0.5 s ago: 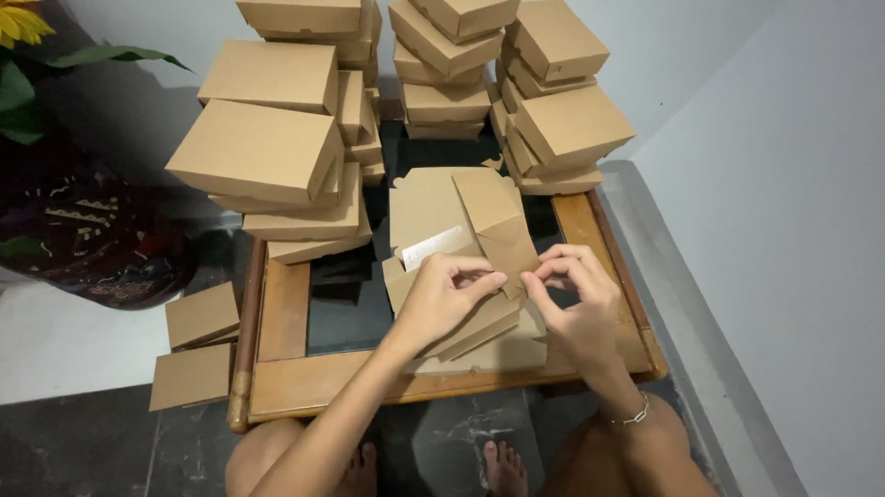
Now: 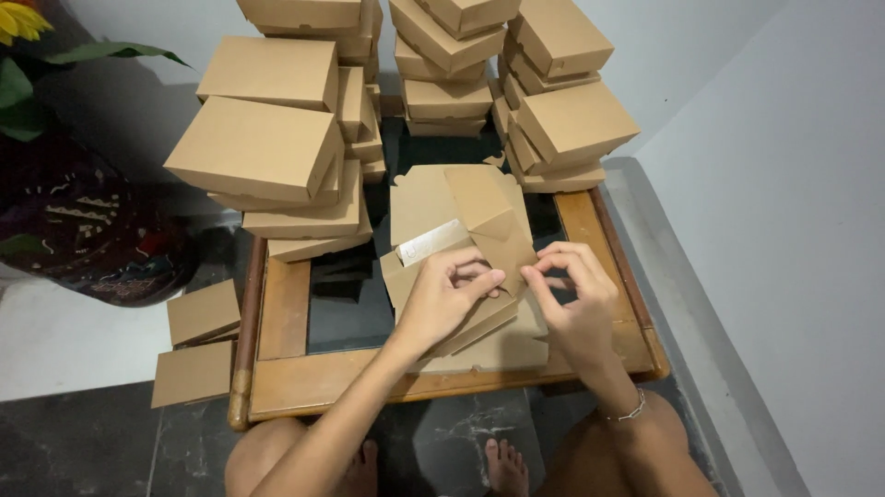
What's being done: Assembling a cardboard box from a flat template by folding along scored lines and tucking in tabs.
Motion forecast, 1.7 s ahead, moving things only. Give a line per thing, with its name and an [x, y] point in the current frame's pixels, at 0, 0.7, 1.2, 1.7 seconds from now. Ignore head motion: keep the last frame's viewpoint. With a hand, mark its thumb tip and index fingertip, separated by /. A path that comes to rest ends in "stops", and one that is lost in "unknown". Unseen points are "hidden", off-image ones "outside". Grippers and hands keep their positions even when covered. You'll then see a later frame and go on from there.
partly folded brown cardboard box: [473, 251] [502, 221] [498, 223] [489, 218]
left hand: [502, 279]/[503, 285] [518, 276]/[522, 272] [514, 267]/[520, 282] [488, 242]/[512, 267]
right hand: [525, 264]/[535, 269] [532, 268]/[559, 224] [536, 267]/[560, 229] [531, 257]/[548, 214]

